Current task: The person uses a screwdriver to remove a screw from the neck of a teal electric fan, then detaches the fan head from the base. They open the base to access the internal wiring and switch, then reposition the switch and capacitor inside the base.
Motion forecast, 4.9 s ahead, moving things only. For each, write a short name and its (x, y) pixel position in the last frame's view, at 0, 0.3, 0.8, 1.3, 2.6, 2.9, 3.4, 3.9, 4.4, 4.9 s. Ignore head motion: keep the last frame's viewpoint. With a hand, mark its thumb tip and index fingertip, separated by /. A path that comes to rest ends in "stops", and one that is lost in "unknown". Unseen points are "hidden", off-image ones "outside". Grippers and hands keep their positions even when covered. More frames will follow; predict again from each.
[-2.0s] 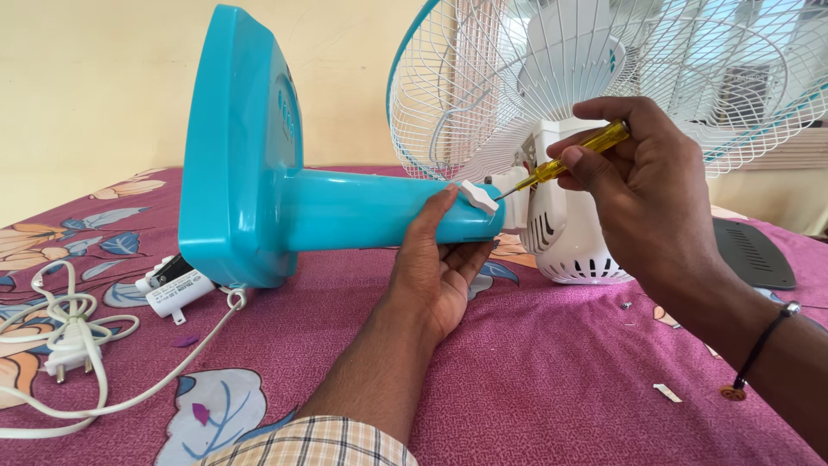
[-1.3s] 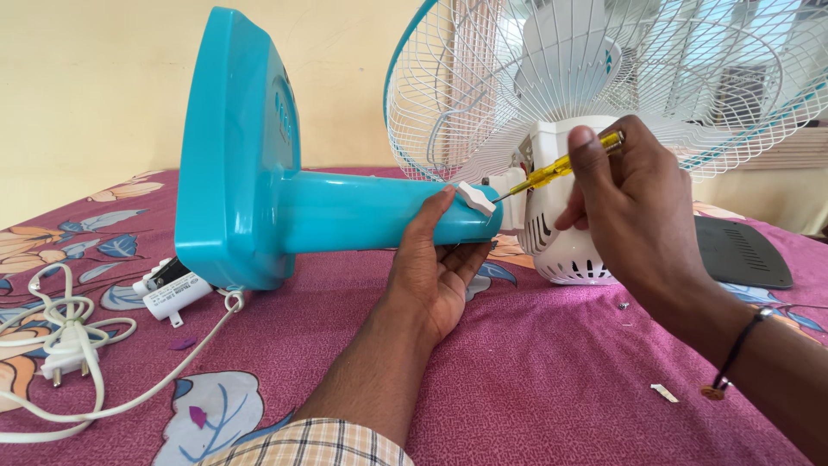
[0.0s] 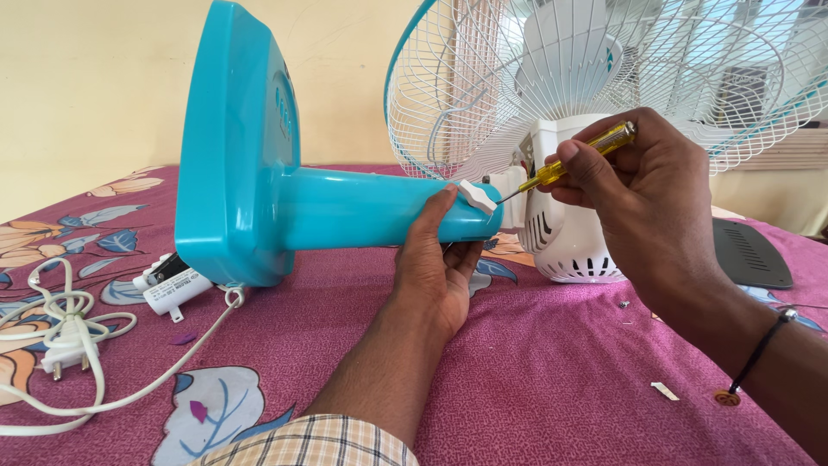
yellow screwdriver: (569, 160) (568, 158) (564, 164) (560, 164) (563, 153) (559, 159) (561, 163) (563, 163) (536, 146) (534, 147)
right hand: (572, 145)/(575, 147) (571, 140)/(576, 138) (562, 150)/(566, 152) (547, 158)/(567, 137) (568, 142)/(581, 139) (558, 151)/(569, 153) (547, 158)/(565, 141) (573, 152)/(571, 99) (531, 127)/(541, 133) (509, 140)/(550, 149)

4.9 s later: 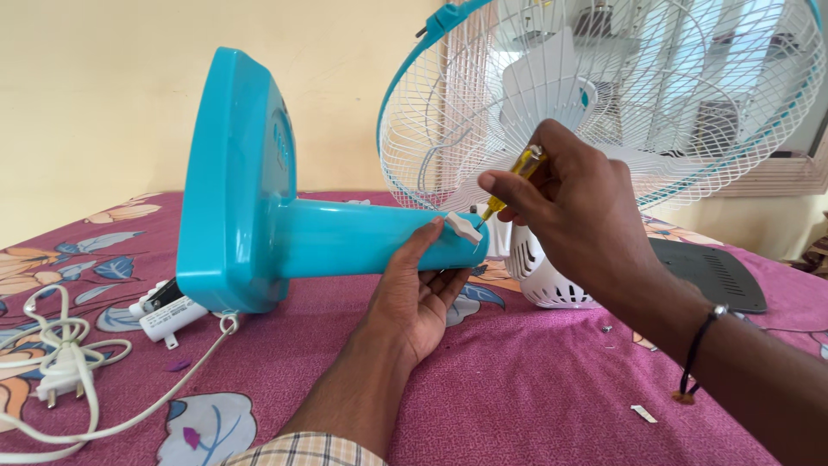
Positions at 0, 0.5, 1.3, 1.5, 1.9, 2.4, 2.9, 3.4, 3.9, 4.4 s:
yellow screwdriver: (511, 184) (512, 195) (508, 206) (546, 188) (552, 192) (540, 199) (522, 191) (525, 198) (552, 198) (540, 207)
right hand: (488, 177)/(526, 185) (504, 191)/(499, 171) (497, 215)/(526, 207) (538, 184)/(553, 181) (556, 186)/(566, 164) (540, 192)/(551, 183) (513, 194)/(513, 147) (505, 193)/(540, 195) (549, 197)/(564, 186) (535, 202)/(547, 188)

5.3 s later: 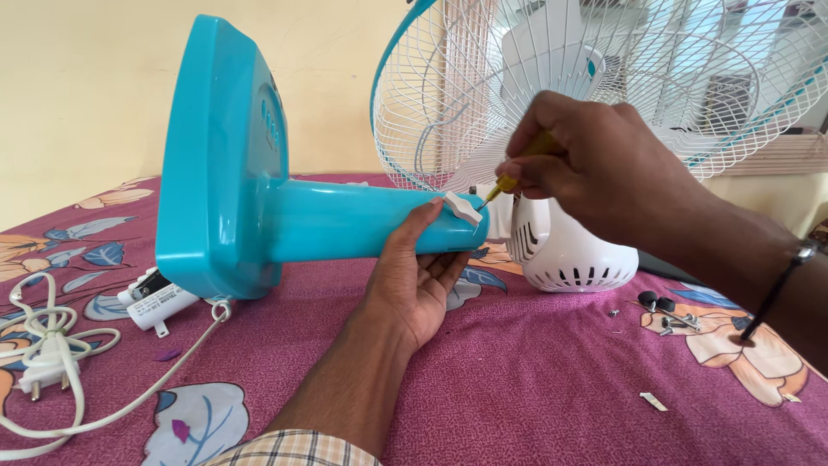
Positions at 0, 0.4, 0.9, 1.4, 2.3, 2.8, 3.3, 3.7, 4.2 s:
yellow screwdriver: (515, 172) (511, 178) (553, 198) (540, 187) (529, 183) (521, 185) (566, 169) (545, 178) (539, 185)
right hand: (512, 173)/(525, 156) (493, 170)/(518, 163) (562, 181)/(571, 178) (534, 188)/(545, 186) (520, 173)/(541, 165) (501, 175)/(529, 183) (578, 162)/(583, 157) (552, 190)/(545, 177) (537, 197)/(530, 174)

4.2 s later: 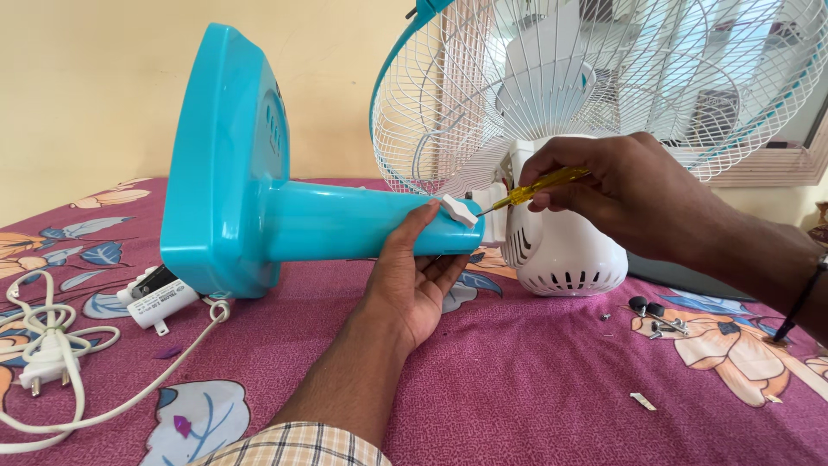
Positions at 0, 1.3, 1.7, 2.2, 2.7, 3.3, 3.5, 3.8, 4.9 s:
yellow screwdriver: (533, 190) (501, 172) (511, 172) (526, 204) (505, 220) (509, 225) (501, 222) (531, 182) (535, 211)
left hand: (434, 205)/(434, 223) (432, 206)/(438, 226) (436, 206)/(441, 223) (434, 206)/(437, 223) (436, 212)/(438, 223) (437, 210)/(441, 222) (434, 205)/(440, 220) (422, 197)/(422, 223) (418, 199)/(420, 227)
right hand: (531, 201)/(524, 179) (493, 173)/(509, 183) (484, 171)/(509, 185) (517, 216)/(525, 213) (503, 216)/(524, 231) (507, 214)/(510, 234) (507, 226)/(533, 226) (525, 193)/(527, 184) (525, 231)/(512, 210)

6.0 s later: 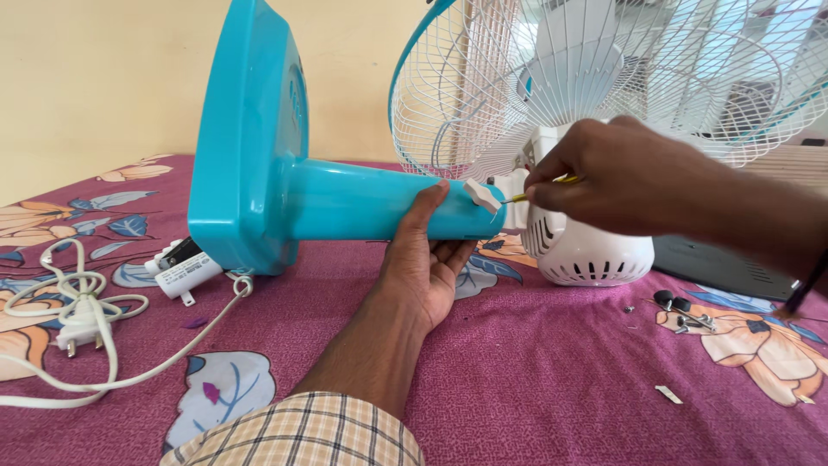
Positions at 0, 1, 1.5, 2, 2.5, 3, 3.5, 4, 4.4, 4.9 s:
yellow screwdriver: (537, 192) (586, 166) (565, 191) (546, 183) (535, 191) (534, 203) (566, 183) (560, 185) (540, 174) (531, 178)
right hand: (541, 194)/(534, 191) (594, 181)/(594, 155) (568, 207)/(554, 185) (548, 197)/(538, 179) (532, 189)/(533, 186) (553, 199)/(562, 221) (572, 197)/(563, 180) (546, 200)/(539, 176) (520, 195)/(520, 172) (508, 197)/(518, 186)

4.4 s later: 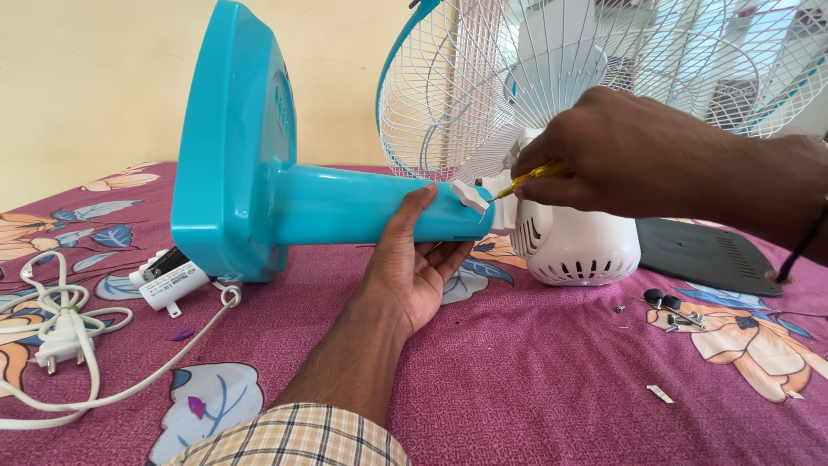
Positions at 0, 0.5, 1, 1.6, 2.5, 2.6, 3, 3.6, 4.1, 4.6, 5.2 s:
yellow screwdriver: (530, 177) (522, 181) (508, 211) (538, 214) (558, 195) (556, 196) (535, 180) (532, 176) (515, 188) (520, 197) (526, 214)
right hand: (511, 199)/(511, 176) (499, 201)/(509, 189) (508, 209)/(524, 218) (531, 198)/(526, 237) (543, 207)/(536, 192) (537, 209)/(533, 198) (532, 184)/(526, 180) (515, 188)/(520, 179) (513, 182)/(523, 179) (518, 187)/(528, 214) (529, 199)/(526, 238)

